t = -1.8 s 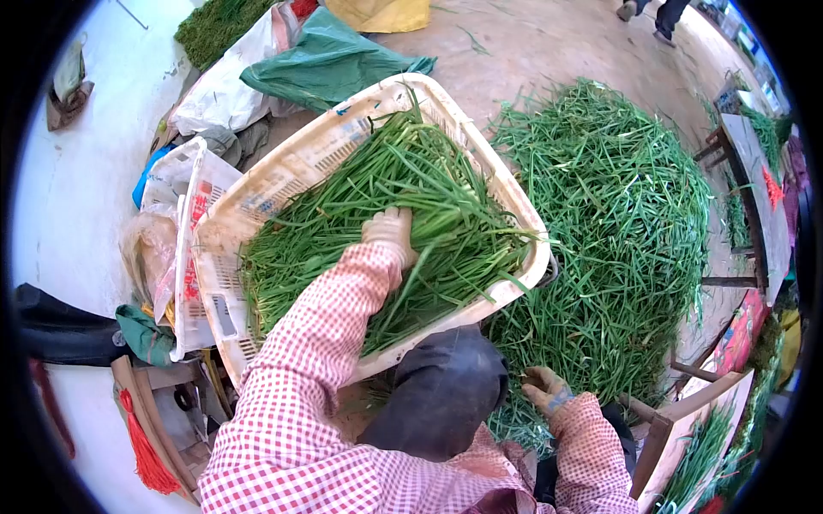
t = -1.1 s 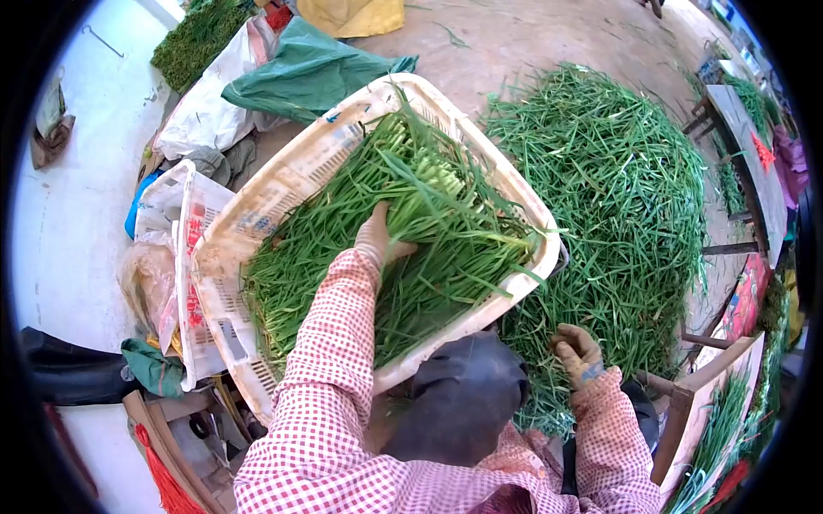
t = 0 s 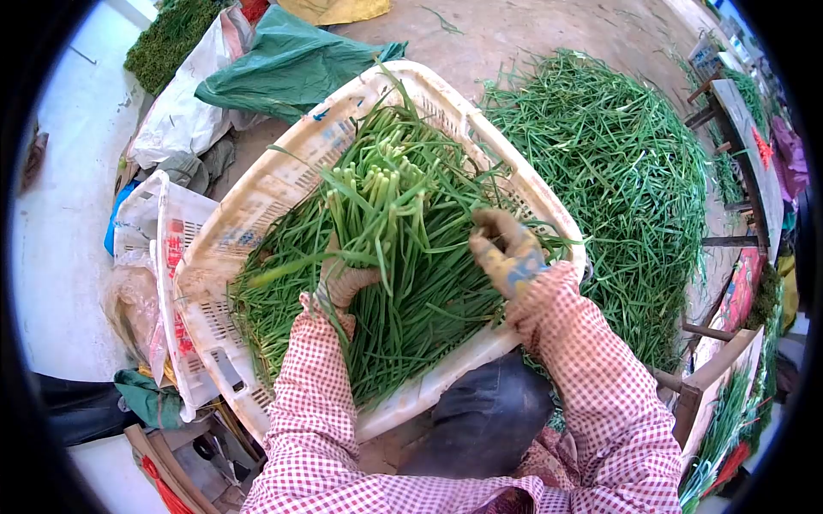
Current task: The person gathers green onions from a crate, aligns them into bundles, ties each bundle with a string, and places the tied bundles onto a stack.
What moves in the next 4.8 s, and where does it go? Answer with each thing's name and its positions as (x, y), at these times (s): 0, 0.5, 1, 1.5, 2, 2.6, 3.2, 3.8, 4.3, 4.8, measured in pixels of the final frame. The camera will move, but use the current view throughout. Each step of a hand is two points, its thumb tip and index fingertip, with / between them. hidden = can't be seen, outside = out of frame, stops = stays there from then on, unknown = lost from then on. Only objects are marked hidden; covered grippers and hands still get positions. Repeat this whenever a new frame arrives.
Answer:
bunch of green onions: (388, 216) (432, 239) (448, 236) (430, 222) (444, 252) (458, 347) (693, 330) (742, 412) (687, 474) (663, 465)
left hand: (389, 272)/(379, 229) (415, 304)/(388, 240) (466, 294)/(417, 207) (444, 265)/(432, 202) (464, 301)/(437, 231) (473, 282)/(500, 262) (471, 281)/(478, 248) (668, 481)/(660, 464) (663, 485)/(717, 402) (665, 479)/(702, 396)
right hand: (466, 244)/(473, 216) (497, 176)/(452, 169) (470, 187)/(438, 183) (441, 244)/(451, 160) (433, 244)/(438, 210) (454, 352)/(459, 330) (790, 338)/(788, 288) unknown

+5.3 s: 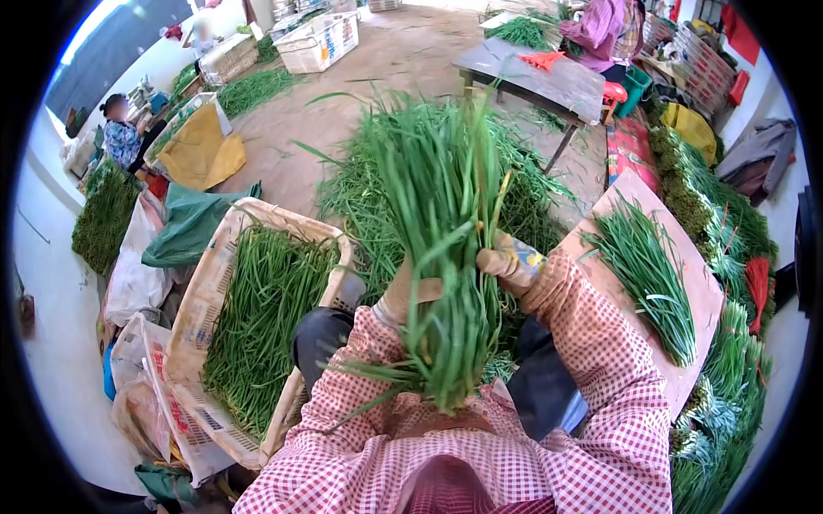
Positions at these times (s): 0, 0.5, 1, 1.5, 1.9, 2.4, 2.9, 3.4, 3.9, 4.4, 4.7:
bunch of green onions: (447, 244) (445, 210) (426, 256) (430, 248) (429, 239) (407, 220) (344, 220) (417, 256) (425, 290) (397, 262) (379, 228)
left hand: (451, 289)/(462, 237) (469, 304)/(469, 256) (449, 290)/(454, 252) (458, 261)/(467, 241) (452, 249)/(451, 219) (405, 188)/(407, 180) (288, 160)/(290, 138) (397, 238)/(405, 210) (340, 224)/(332, 187) (337, 196)/(349, 197) (308, 177)/(324, 167)
right hand: (484, 240)/(460, 225) (484, 242)/(450, 210) (452, 322)/(443, 268) (478, 322)/(464, 253) (477, 265)/(475, 235) (455, 332)/(449, 307) (461, 345)/(453, 332) (445, 288)/(450, 266) (491, 267)/(480, 268) (497, 251)/(477, 253) (525, 256)/(509, 258)

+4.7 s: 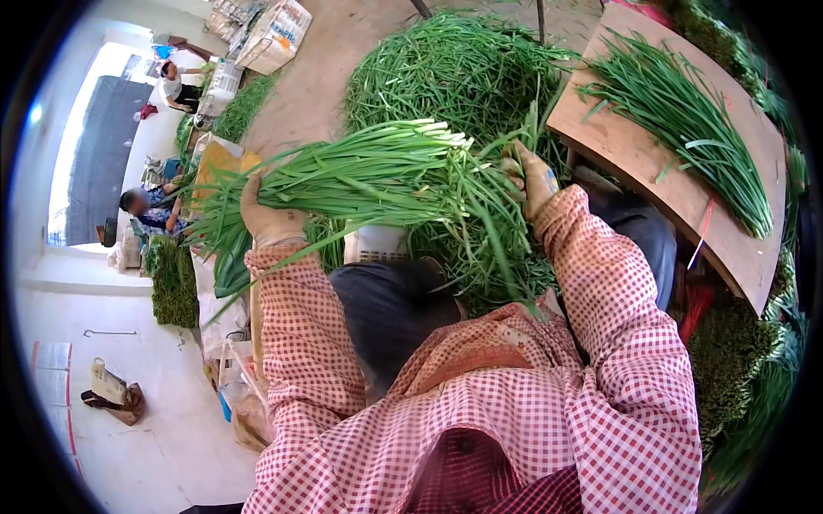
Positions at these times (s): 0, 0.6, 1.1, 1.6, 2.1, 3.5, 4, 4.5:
bunch of green onions: (341, 180) (346, 183) (292, 171) (359, 148) (310, 158) (377, 196) (331, 187) (342, 174)
left hand: (253, 176)/(265, 159) (289, 169)/(299, 153) (221, 171)/(227, 156) (306, 130)/(314, 116) (211, 162)/(216, 150) (278, 185)/(291, 172) (238, 190)/(252, 171) (245, 168)/(262, 157)
right hand: (513, 139)/(502, 149) (475, 182)/(487, 157) (531, 161)/(527, 152) (451, 196)/(453, 170) (498, 172)/(494, 166) (469, 235)/(441, 194) (506, 200)/(496, 192) (480, 173)/(458, 175)

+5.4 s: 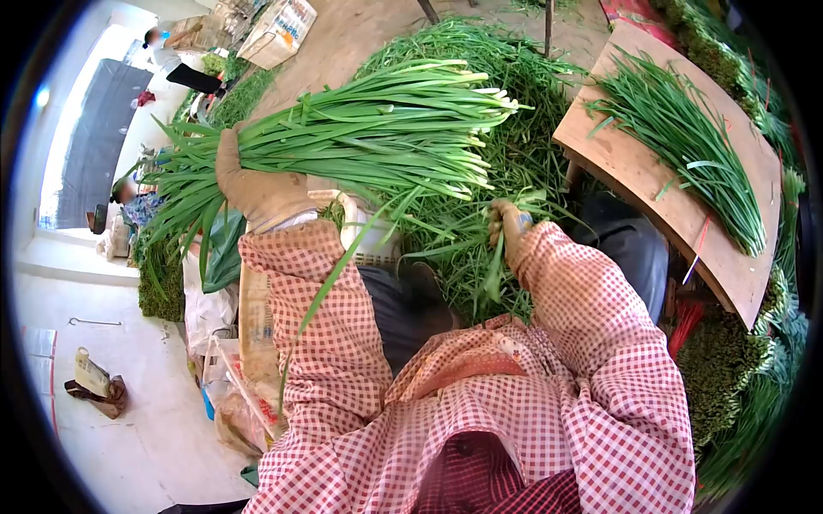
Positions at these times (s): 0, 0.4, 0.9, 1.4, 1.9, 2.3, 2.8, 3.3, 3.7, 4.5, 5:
bunch of green onions: (328, 141) (366, 146) (326, 168) (325, 263) (303, 274) (324, 259) (312, 190) (411, 322) (438, 313) (419, 323) (422, 314)
left hand: (227, 134)/(245, 120) (270, 130)/(295, 115) (194, 170)/(201, 160) (233, 269)/(226, 247) (197, 299)/(191, 278) (211, 271)/(203, 249) (204, 211)/(217, 183) (379, 391)/(385, 372) (383, 377)/(370, 286) (407, 342)/(425, 316) (415, 343)/(431, 316)
right hand: (489, 202)/(488, 211) (445, 202)/(430, 222) (492, 206)/(493, 203) (419, 237)/(415, 196) (500, 240)/(495, 230) (444, 231)/(447, 215) (399, 227)/(367, 237) (452, 209)/(411, 217) (476, 201)/(438, 213) (478, 306)/(475, 291) (452, 301)/(444, 251)

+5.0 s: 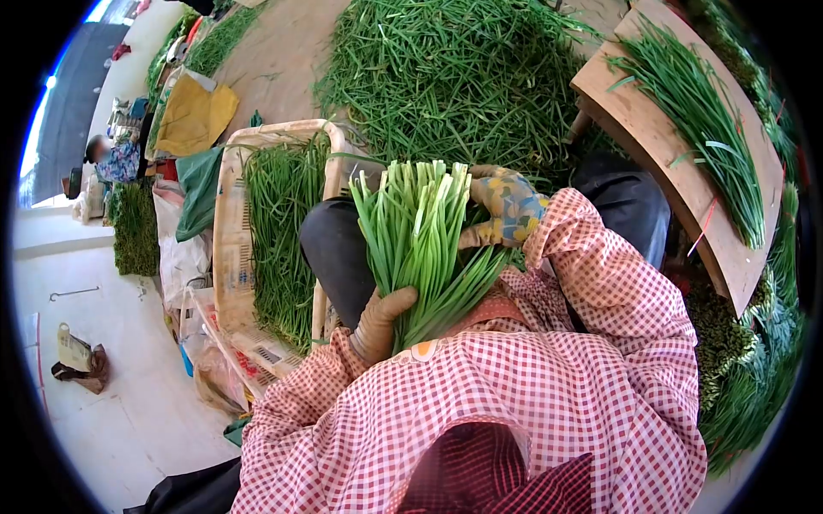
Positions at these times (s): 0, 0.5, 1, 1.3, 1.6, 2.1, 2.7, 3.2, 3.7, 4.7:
bunch of green onions: (422, 257) (420, 249) (423, 250) (426, 246) (433, 243) (441, 247) (443, 239) (451, 246) (443, 239) (420, 243)
left hand: (415, 291)/(430, 260) (407, 281)/(423, 258) (418, 281)/(422, 255) (430, 288)/(423, 254) (421, 280)/(426, 249) (434, 275)/(429, 250) (431, 273)/(431, 252) (436, 270)/(438, 255) (429, 262)/(438, 249) (421, 282)/(411, 259)
right hand: (455, 244)/(446, 187) (481, 174)/(478, 167) (455, 200)/(443, 171) (456, 201)/(450, 180) (489, 156)/(482, 149) (432, 216)/(424, 183) (476, 123)/(482, 115) (427, 191)/(426, 189) (429, 202)/(410, 181) (491, 130)/(495, 118)

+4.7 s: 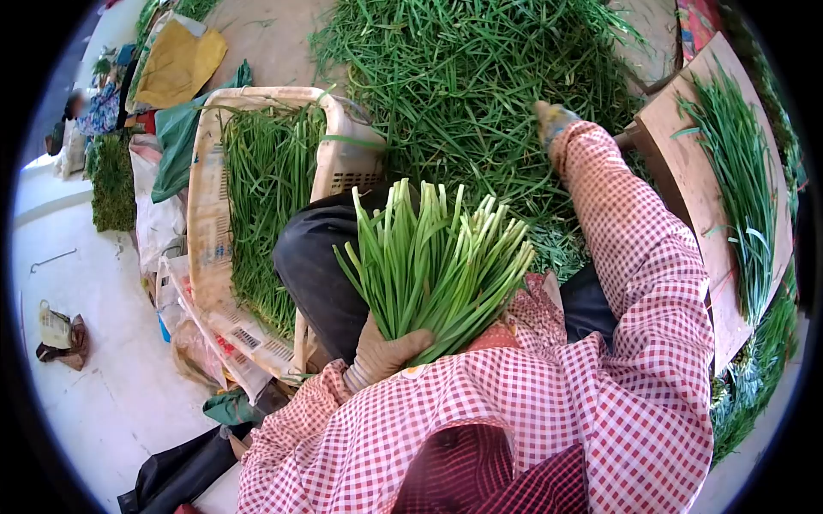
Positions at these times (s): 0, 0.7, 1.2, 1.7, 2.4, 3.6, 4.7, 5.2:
bunch of green onions: (431, 276) (442, 276) (451, 271) (458, 271) (429, 303) (481, 347) (501, 346) (491, 315)
left hand: (432, 335)/(415, 286) (442, 332)/(428, 279) (450, 326)/(431, 277) (451, 327)/(437, 280) (416, 370)/(420, 302) (466, 300)/(473, 281) (500, 312)/(469, 262) (583, 56)/(562, 56)
right hand: (524, 134)/(529, 117) (492, 182)/(491, 178) (448, 220)/(444, 209) (443, 185)/(449, 159) (523, 231)/(514, 206) (533, 244)/(486, 211) (544, 276)/(517, 229) (551, 258)/(497, 218)

